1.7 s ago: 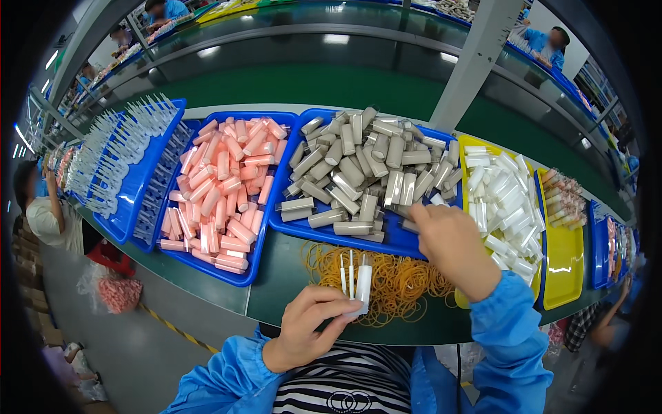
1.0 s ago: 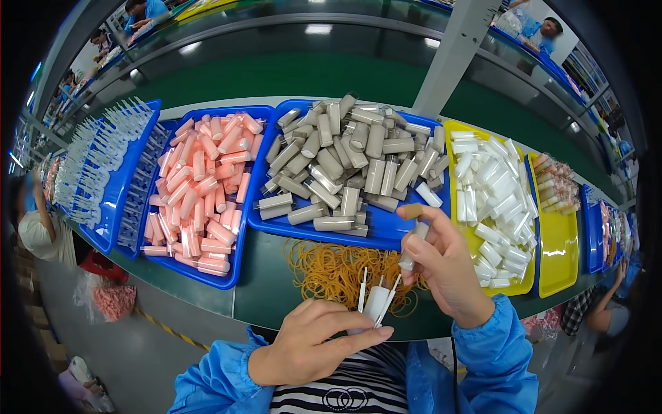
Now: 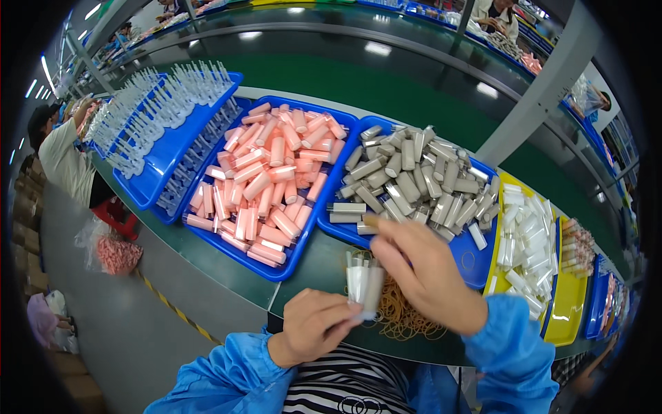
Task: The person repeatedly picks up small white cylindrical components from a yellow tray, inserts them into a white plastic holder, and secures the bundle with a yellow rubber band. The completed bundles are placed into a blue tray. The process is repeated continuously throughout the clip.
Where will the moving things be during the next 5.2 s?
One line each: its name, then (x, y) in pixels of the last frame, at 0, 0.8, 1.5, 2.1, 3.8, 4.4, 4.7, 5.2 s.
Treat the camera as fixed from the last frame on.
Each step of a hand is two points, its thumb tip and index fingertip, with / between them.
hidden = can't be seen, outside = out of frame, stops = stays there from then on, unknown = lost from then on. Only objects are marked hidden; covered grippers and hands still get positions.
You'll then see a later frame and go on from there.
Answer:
white three-prong holder with white tube: (358, 288) (358, 304) (375, 307) (379, 344) (368, 264) (413, 314) (430, 339) (433, 318)
gray tube: (373, 290) (378, 308) (391, 310) hidden hidden hidden hidden (427, 304)
pink tube: hidden (410, 243) (399, 320) hidden (384, 281) (432, 311) hidden hidden
left hand: (358, 318)/(357, 308) (351, 339)/(378, 329) (372, 337)/(381, 325) (395, 359)/(410, 345) (394, 272)/(385, 286) (433, 316)/(421, 250) (427, 323)/(445, 262) (433, 323)/(442, 302)
right hand: (373, 259)/(372, 224) (404, 255)/(409, 217) (391, 328)/(405, 292) (381, 365)/(391, 323) (443, 338)/(450, 307) (426, 348)/(452, 272) (414, 339)/(429, 316) (421, 339)/(450, 286)

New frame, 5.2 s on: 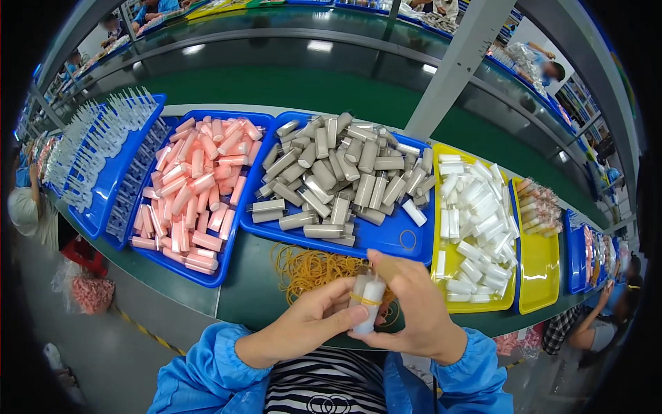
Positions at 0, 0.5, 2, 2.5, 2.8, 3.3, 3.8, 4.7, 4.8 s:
white three-prong holder: hidden hidden hidden hidden hidden hidden (177, 222) (357, 318) (358, 319)
left hand: (366, 309)/(378, 286) (376, 323)/(370, 268) (283, 289)/(282, 262) (188, 232)/(183, 215) (101, 198)/(101, 194) (102, 189)/(102, 186) (188, 234)/(185, 205) (344, 337)/(348, 325) (344, 335)/(350, 323)
right hand: (363, 327)/(375, 268) (382, 326)/(391, 270) (560, 248)/(571, 243) (455, 266)/(460, 244) (464, 259)/(474, 241) (459, 259)/(474, 242) (467, 252)/(476, 231) (394, 239)/(383, 259) (388, 246)/(378, 262)

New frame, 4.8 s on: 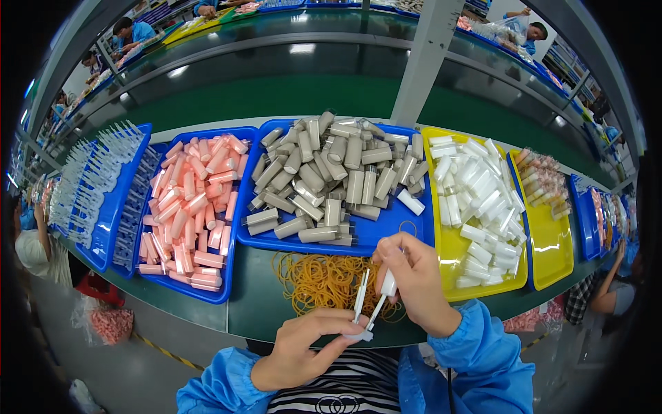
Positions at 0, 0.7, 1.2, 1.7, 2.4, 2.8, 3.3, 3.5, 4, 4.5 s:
white three-prong holder: (363, 319) (291, 283) (355, 330) (347, 320) (254, 291) (269, 300) (343, 338) (348, 338) (347, 351) (347, 363)
white tube: (390, 282) (300, 269) (368, 322) (367, 319) (235, 276) (251, 280) (334, 306) (339, 307) (320, 323) (337, 342)
gray tube: hidden hidden (392, 264) (356, 310) (252, 272) (271, 280) (355, 316) (358, 316) hidden hidden
pink tube: hidden hidden hidden hidden hidden (267, 240) (377, 266) (372, 283) (339, 331) (307, 310)
left hand: (351, 337)/(355, 324) (296, 303)/(291, 293) (343, 348)/(355, 335) (345, 338)/(343, 325) (260, 301)/(249, 290) (275, 313)/(269, 303) (331, 343)/(342, 335) (335, 344)/(346, 338) (344, 350)/(356, 307) (358, 350)/(373, 336)
right hand: (385, 242)/(378, 259) (343, 249)/(336, 226) (405, 233)/(377, 230) (381, 294)/(359, 273) (204, 201)/(199, 184) (282, 234)/(271, 213) (387, 234)/(359, 234) (383, 255)/(360, 247) (343, 331)/(328, 304) (348, 378)/(340, 323)

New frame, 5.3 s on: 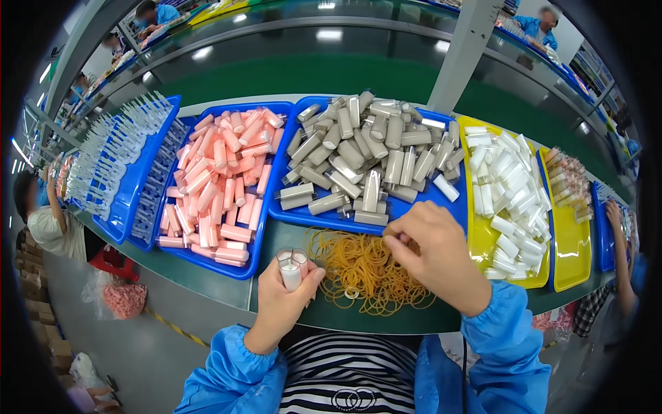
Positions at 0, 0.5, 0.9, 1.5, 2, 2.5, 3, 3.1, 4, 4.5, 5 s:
white three-prong holder: (293, 271) (277, 263) (355, 239) (340, 221) (361, 254) (388, 311) (281, 241) (362, 305) (388, 265) (393, 291) (404, 309)
white tube: (291, 275) (275, 269) (354, 249) (336, 231) (360, 261) (386, 312) (277, 251) (359, 316) (389, 265) (392, 291) (404, 312)
gray tube: (284, 258) (266, 252) (346, 230) (331, 210) (352, 243) (318, 239) (270, 234) (284, 235) (386, 244) (386, 263) hidden
pink tube: (300, 262) (284, 255) (368, 232) (350, 215) (334, 220) (315, 226) (290, 234) (381, 299) (398, 292) (406, 289) hidden
yellow rubber band: hidden (359, 227) (394, 223) (410, 221) (399, 230) (372, 262) (385, 251) (443, 236) (386, 280) (393, 286) hidden
left hand: (317, 273)/(309, 271) (306, 259)/(301, 264) (382, 234)/(366, 219) (375, 231)/(365, 218) (380, 258)/(371, 241) (408, 325)/(405, 303) (316, 226)/(321, 219) (398, 291)/(392, 270) (416, 285)/(403, 231) (394, 290)/(403, 263) (393, 304)/(393, 265)
right hand: (390, 244)/(392, 239) (377, 231)/(383, 228) (411, 229)/(415, 220) (438, 222)/(409, 204) (385, 337)/(378, 218) (386, 351)/(373, 283) (538, 240)/(508, 236) (511, 213)/(492, 177) (396, 305)/(404, 248) (401, 308)/(405, 262) (398, 319)/(405, 268)

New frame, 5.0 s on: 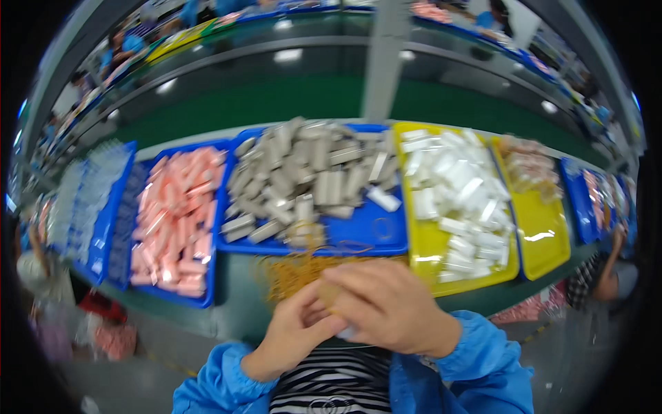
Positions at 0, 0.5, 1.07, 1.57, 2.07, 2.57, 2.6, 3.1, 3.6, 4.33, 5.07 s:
white three-prong holder: (344, 325) (531, 206) hidden hidden hidden hidden hidden hidden hidden hidden hidden
white tube: (344, 328) (531, 206) hidden hidden hidden hidden hidden hidden hidden hidden hidden
white three-prong holder: hidden hidden hidden hidden (93, 213) (297, 290) (313, 293) (354, 324) (349, 325) (301, 296) (314, 291)
white tube: hidden hidden hidden hidden hidden (399, 266) (388, 271) (397, 273) (364, 324) (311, 277) (331, 273)
left hand: (333, 322)/(332, 284) (368, 337)/(362, 274) (277, 306)/(268, 278) (101, 207)/(100, 205) (94, 216)/(91, 208) (297, 319)/(297, 297) (313, 322)/(315, 300) (342, 348)/(354, 329) (339, 344)/(339, 327) (308, 319)/(295, 301) (317, 312)/(320, 295)
right hand: (342, 335)/(329, 288) (534, 220)/(546, 203) (541, 185)/(548, 177) unknown

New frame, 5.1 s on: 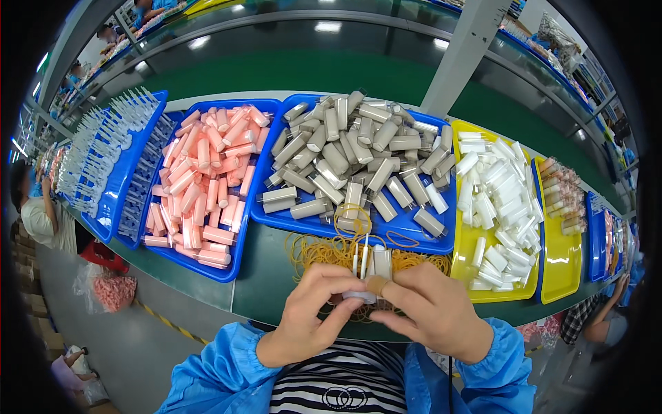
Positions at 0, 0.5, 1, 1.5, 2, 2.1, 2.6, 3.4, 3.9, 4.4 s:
white three-prong holder: (360, 279) (378, 310) (378, 306) (321, 301) (277, 287) (279, 287) (280, 283) (376, 321) (376, 323) (362, 333)
white tube: (382, 264) (391, 298) (388, 294) (320, 274) (263, 272) (265, 271) (263, 265) (369, 293) (372, 295) (370, 301)
gray tube: hidden (421, 255) (408, 275) (335, 286) (280, 269) (282, 270) (284, 268) (388, 307) (389, 311) hidden
pink tube: hidden hidden hidden hidden hidden hidden hidden (423, 255) (409, 285) (382, 333)
left hand: (357, 302)/(367, 286) (361, 335)/(390, 328) (363, 331)/(389, 324) (321, 316)/(313, 307) (289, 297)/(277, 287) (289, 298)/(276, 287) (286, 297)/(278, 288) (354, 339)/(377, 336) (353, 339)/(379, 334) (370, 338)/(378, 291)
right hand: (382, 311)/(380, 285) (433, 230)/(425, 221) (418, 253)/(414, 242) (345, 253)/(333, 239) (251, 210)/(236, 206) (254, 210)/(238, 205) (243, 206)/(234, 196) (424, 217)/(419, 239) (405, 242)/(407, 266) (371, 311)/(382, 307)

